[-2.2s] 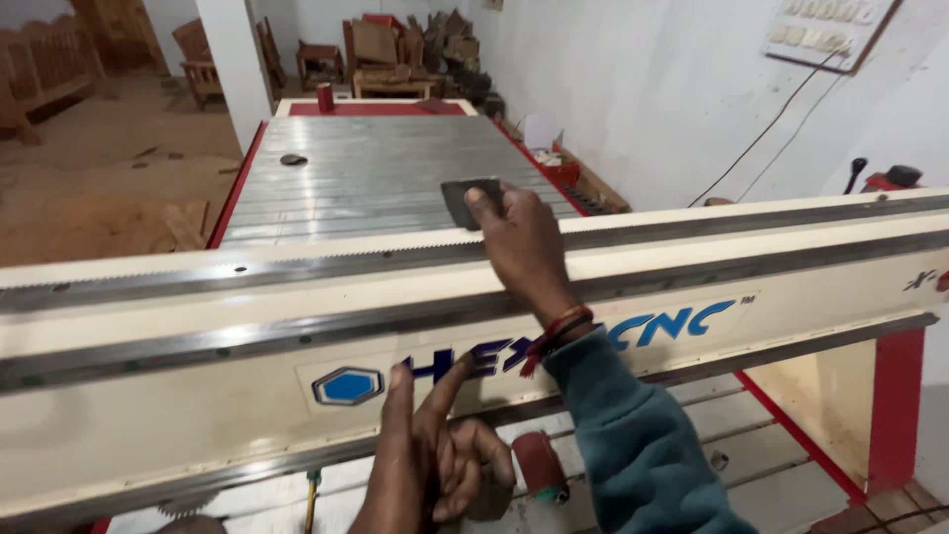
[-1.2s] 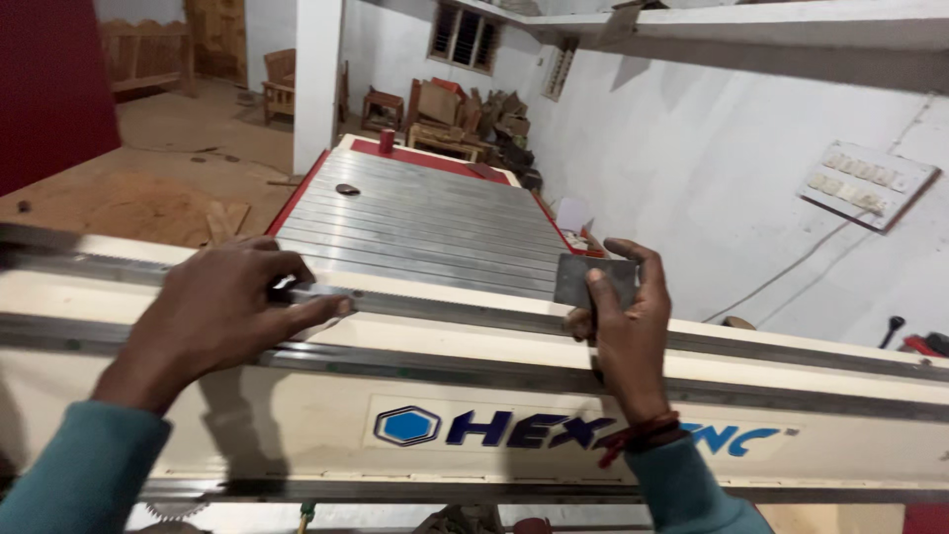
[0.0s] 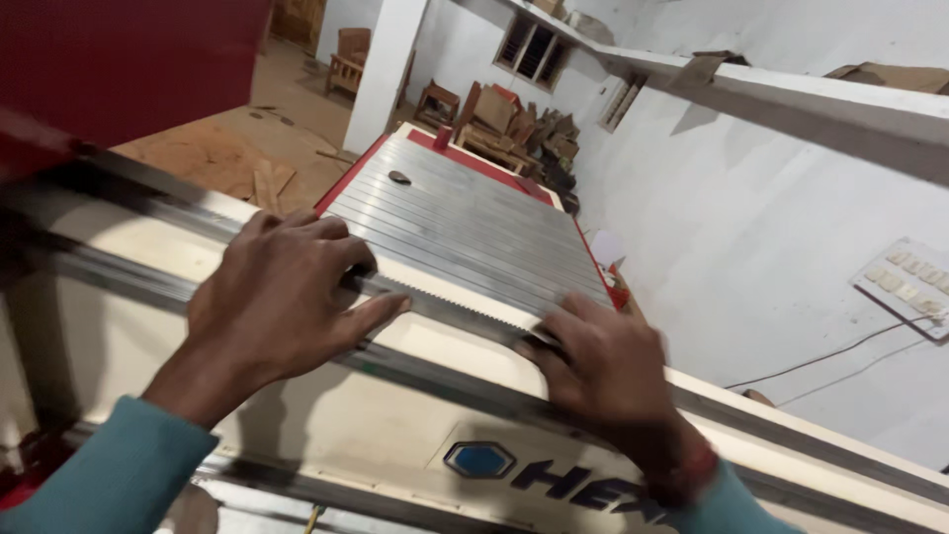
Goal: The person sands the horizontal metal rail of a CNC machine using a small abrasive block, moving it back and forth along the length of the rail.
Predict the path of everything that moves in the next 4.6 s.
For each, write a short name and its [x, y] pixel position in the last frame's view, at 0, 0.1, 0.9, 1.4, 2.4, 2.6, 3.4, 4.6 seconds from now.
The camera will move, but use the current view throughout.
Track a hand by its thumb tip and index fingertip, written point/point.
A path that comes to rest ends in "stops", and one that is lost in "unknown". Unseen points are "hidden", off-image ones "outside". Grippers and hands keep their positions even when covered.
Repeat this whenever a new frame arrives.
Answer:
dark gray abrasive pad: [543, 338] [450, 303] [432, 296] [625, 374] [705, 410] [585, 363] [723, 405] hidden
left hand: [399, 309]/[357, 289] [392, 288]/[368, 281] [370, 281]/[369, 274] [376, 291]/[352, 285] [380, 288]/[357, 284] [374, 288]/[359, 289] [378, 278]/[361, 291] [390, 282]/[367, 295]
right hand: [524, 347]/[546, 340] [447, 317]/[470, 306] [426, 310]/[449, 295] [614, 387]/[624, 372] [684, 417]/[697, 403] [572, 368]/[586, 358] [728, 419]/[715, 378] [534, 400]/[520, 346]

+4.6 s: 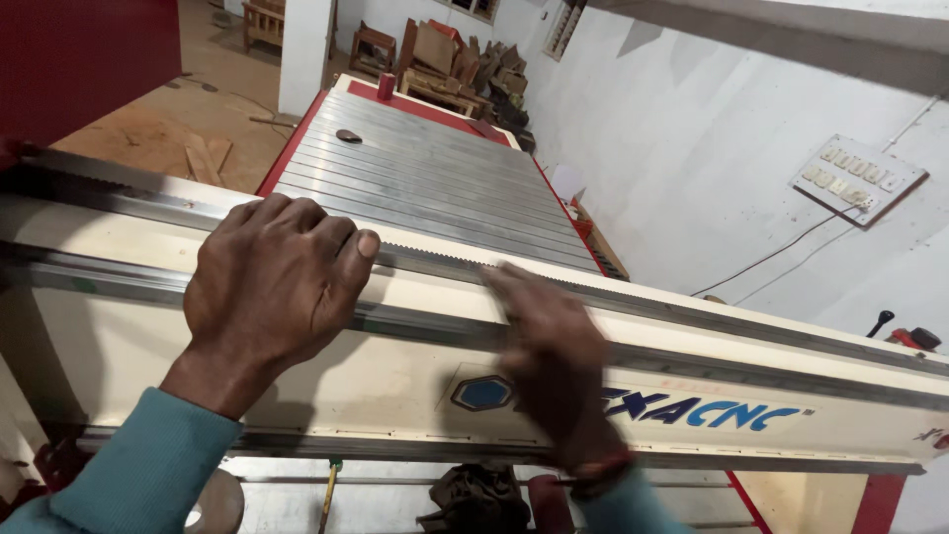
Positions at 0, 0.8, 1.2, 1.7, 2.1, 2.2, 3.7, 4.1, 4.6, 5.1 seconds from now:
dark gray abrasive pad: hidden hidden [600, 298] [678, 318] [529, 287] [616, 307] [732, 318] [740, 305] [727, 296] [725, 296]
left hand: [369, 235]/[345, 254] [376, 238]/[343, 253] [369, 238]/[328, 248] [361, 245]/[332, 255] [334, 233]/[316, 256] [331, 234]/[311, 253] [339, 225]/[318, 242] [462, 326]/[415, 240] [693, 392]/[655, 307] [444, 327]/[408, 257]
right hand: [522, 327]/[502, 280] [494, 308]/[485, 264] [602, 300]/[592, 275] [661, 313]/[656, 295] [547, 328]/[533, 274] [619, 339]/[611, 284] [735, 305]/[713, 298] [737, 294]/[732, 292] [723, 285]/[727, 294] [719, 290]/[730, 295]

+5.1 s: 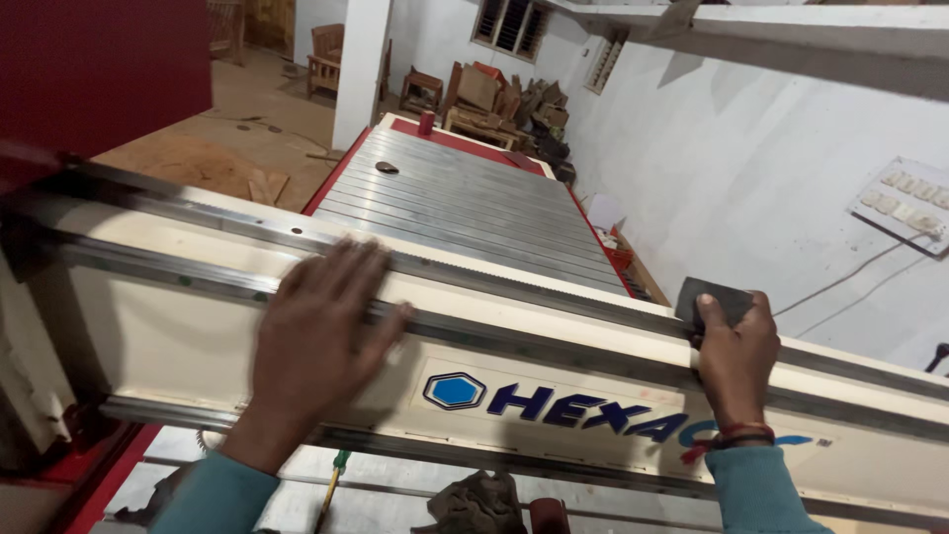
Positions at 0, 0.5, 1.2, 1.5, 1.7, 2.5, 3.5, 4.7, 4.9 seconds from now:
dark gray abrasive pad: [713, 304] [700, 308] [737, 358] [758, 386] [707, 520] [652, 494] [61, 184] [247, 157] [254, 159]
olive-brown cloth rag: [474, 506] [474, 506] [489, 451] [515, 512] [569, 524] outside [280, 186] [676, 369] [653, 338]
left hand: [407, 310]/[381, 248] [506, 384]/[488, 323] [494, 498]/[485, 440] outside/[492, 506] outside/[553, 533] [623, 492]/[615, 486] outside [189, 130]/[200, 187] [199, 126]/[214, 187]
right hand: [705, 298]/[719, 303] [689, 298]/[718, 299] [735, 256]/[728, 279] [761, 387]/[778, 369] [714, 518]/[718, 505] [649, 491]/[648, 484] [177, 198]/[189, 171] [701, 347]/[693, 307] [687, 319]/[675, 289]

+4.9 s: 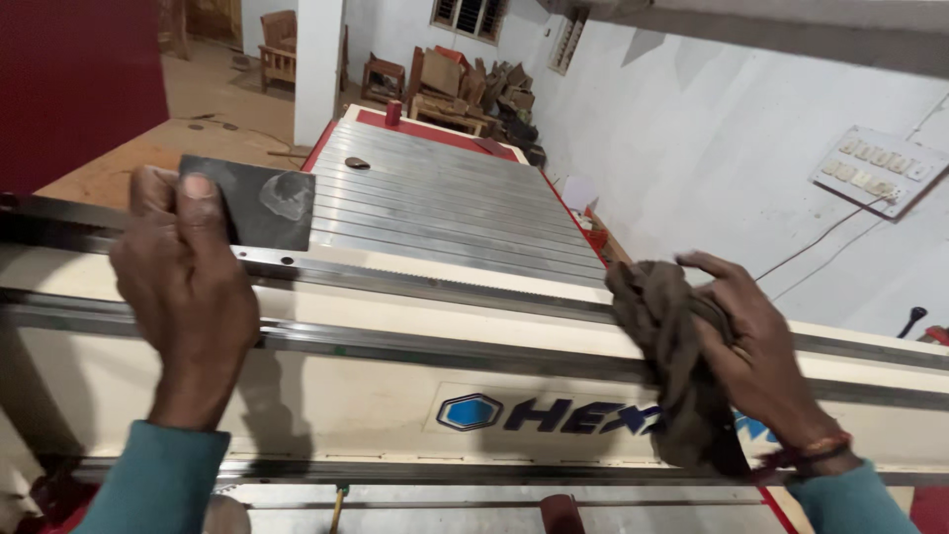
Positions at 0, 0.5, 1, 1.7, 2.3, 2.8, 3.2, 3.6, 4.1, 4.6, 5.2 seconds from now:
dark gray abrasive pad: [249, 203] [211, 197] [214, 210] [39, 229] [339, 239] [379, 242] [438, 260] [450, 234] hidden hidden [694, 321]
olive-brown cloth rag: [675, 356] [265, 314] [636, 353] [221, 235] [634, 393] [592, 357] [686, 410] [876, 466] [726, 485] outside [615, 526]
left hand: [188, 175]/[207, 236] [161, 205]/[199, 212] [172, 194]/[190, 211] [147, 231]/[171, 216] [288, 211]/[297, 250] [348, 229]/[330, 251] [422, 250]/[389, 255] [435, 228]/[404, 239] unknown
right hand: [693, 323]/[679, 295] [251, 283]/[251, 234] [638, 330]/[626, 296] [47, 345]/[45, 311] [633, 384]/[636, 336] [547, 366]/[560, 325] [707, 376]/[708, 354] [936, 487]/[908, 462] [768, 470]/[806, 468] outside [665, 338]/[672, 335]

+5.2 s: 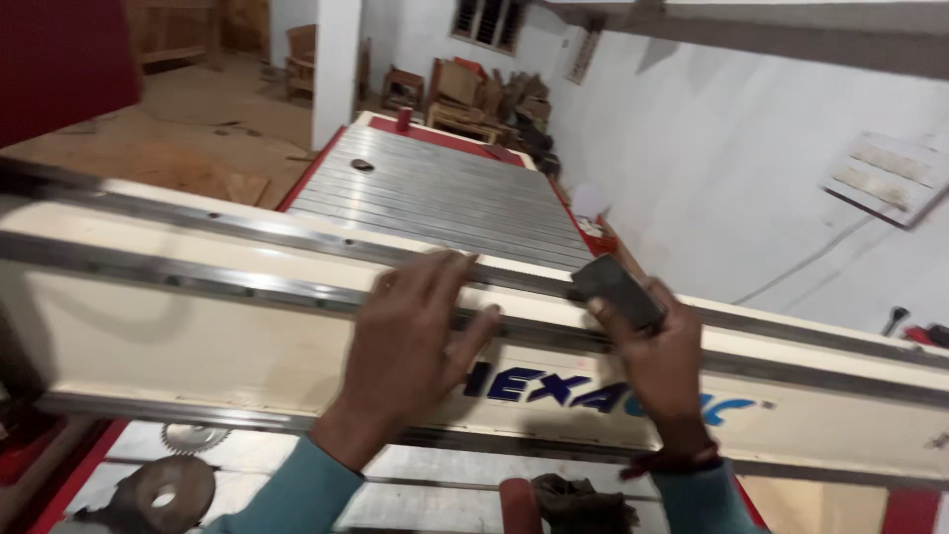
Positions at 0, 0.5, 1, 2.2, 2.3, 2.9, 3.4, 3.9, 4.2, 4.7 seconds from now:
dark gray abrasive pad: [617, 294] [624, 261] [626, 266] [609, 298] [610, 298] [621, 302] hidden hidden hidden hidden
left hand: [491, 310]/[468, 258] [288, 264]/[232, 211] [478, 326]/[451, 259] [362, 254]/[346, 248] [360, 252]/[344, 245] [346, 253]/[342, 242] [338, 255]/[348, 224] [335, 254]/[347, 230] [331, 260]/[343, 226] [348, 261]/[356, 235]
right hand: [587, 307]/[599, 307] [608, 267]/[625, 255] [611, 263]/[626, 253] [609, 318]/[601, 286] [537, 304]/[528, 268] [612, 322]/[611, 287] [457, 294]/[445, 258] [449, 294]/[444, 258] [446, 288]/[439, 269] [495, 302]/[497, 276]

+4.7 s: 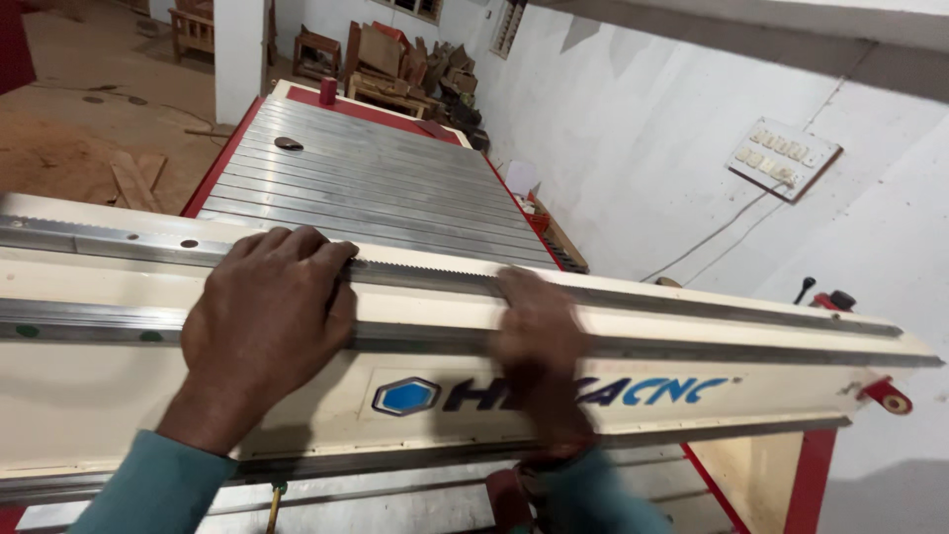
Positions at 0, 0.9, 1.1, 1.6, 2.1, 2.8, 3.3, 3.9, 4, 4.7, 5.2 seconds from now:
dark gray abrasive pad: hidden hidden hidden hidden [548, 296] [678, 301] [640, 298] [403, 268] [456, 273] [353, 264] [675, 301]
left hand: [340, 288]/[343, 255] [317, 292]/[332, 245] [317, 287]/[332, 230] [329, 289]/[335, 250] [325, 294]/[329, 250] [329, 285]/[326, 256] [333, 288]/[328, 259] [342, 286]/[332, 261] [346, 289]/[338, 260] [337, 287]/[328, 260] [354, 288]/[336, 269]
right hand: [506, 317]/[504, 289] [394, 299]/[387, 276] [389, 307]/[369, 265] [559, 311]/[547, 282] [559, 321]/[558, 322] [672, 300]/[661, 282] [623, 309]/[622, 296] [408, 287]/[428, 268] [442, 288]/[462, 271] [344, 273]/[358, 259] [646, 312]/[647, 300]

